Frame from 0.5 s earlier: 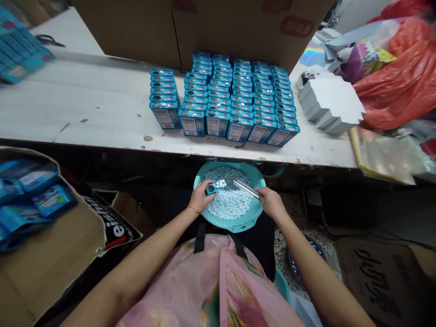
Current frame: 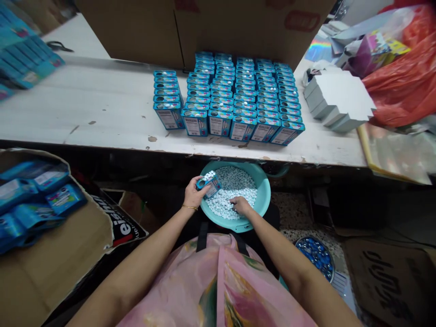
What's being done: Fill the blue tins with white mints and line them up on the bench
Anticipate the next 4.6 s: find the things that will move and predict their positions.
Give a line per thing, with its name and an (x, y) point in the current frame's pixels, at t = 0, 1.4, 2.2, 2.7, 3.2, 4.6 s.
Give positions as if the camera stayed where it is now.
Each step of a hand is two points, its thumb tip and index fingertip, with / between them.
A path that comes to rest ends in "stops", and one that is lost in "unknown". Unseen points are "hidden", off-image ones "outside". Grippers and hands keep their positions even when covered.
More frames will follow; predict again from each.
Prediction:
blue mint tin: (208, 184) (220, 188) (208, 180) (215, 183) (219, 189) (210, 186)
long metal scoop: hidden (252, 188) (227, 199) (241, 199) (233, 195) (231, 202)
left hand: (209, 186)/(203, 178) (220, 193)/(218, 183) (210, 187)/(206, 177) (213, 190)/(212, 179) (217, 196)/(219, 184) (207, 193)/(208, 181)

